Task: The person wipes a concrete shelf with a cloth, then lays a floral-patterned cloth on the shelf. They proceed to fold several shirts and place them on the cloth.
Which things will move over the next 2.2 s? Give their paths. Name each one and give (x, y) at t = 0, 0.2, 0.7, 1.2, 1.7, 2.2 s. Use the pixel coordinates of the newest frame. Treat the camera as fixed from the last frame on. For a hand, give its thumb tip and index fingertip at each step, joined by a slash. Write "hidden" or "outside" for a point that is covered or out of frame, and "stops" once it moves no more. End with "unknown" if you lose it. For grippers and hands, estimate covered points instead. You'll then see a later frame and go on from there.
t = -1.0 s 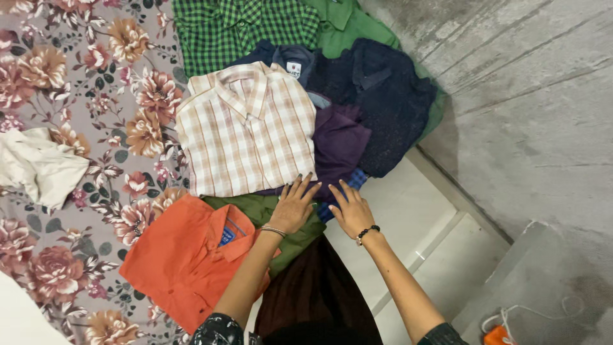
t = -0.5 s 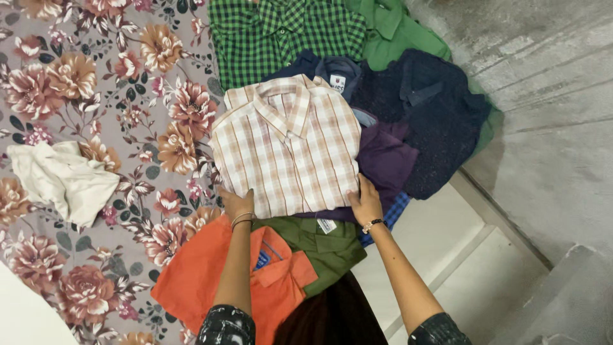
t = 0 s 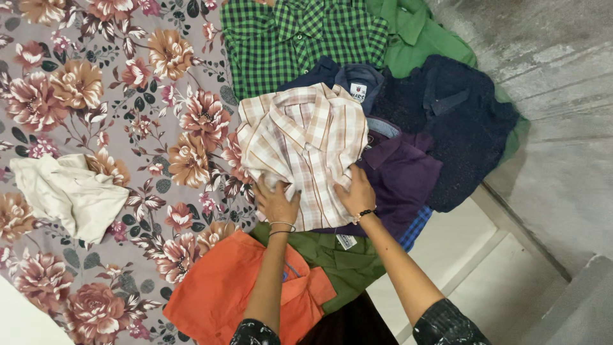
white and beige plaid shirt: (303, 156) (308, 158) (338, 170) (478, 189) outside outside
left hand: (296, 195)/(278, 182) (290, 182)/(266, 176) (332, 194)/(323, 176) (442, 201)/(445, 175) outside outside
right hand: (339, 184)/(352, 165) (344, 170)/(366, 154) (360, 197)/(357, 172) (481, 195)/(473, 179) outside outside

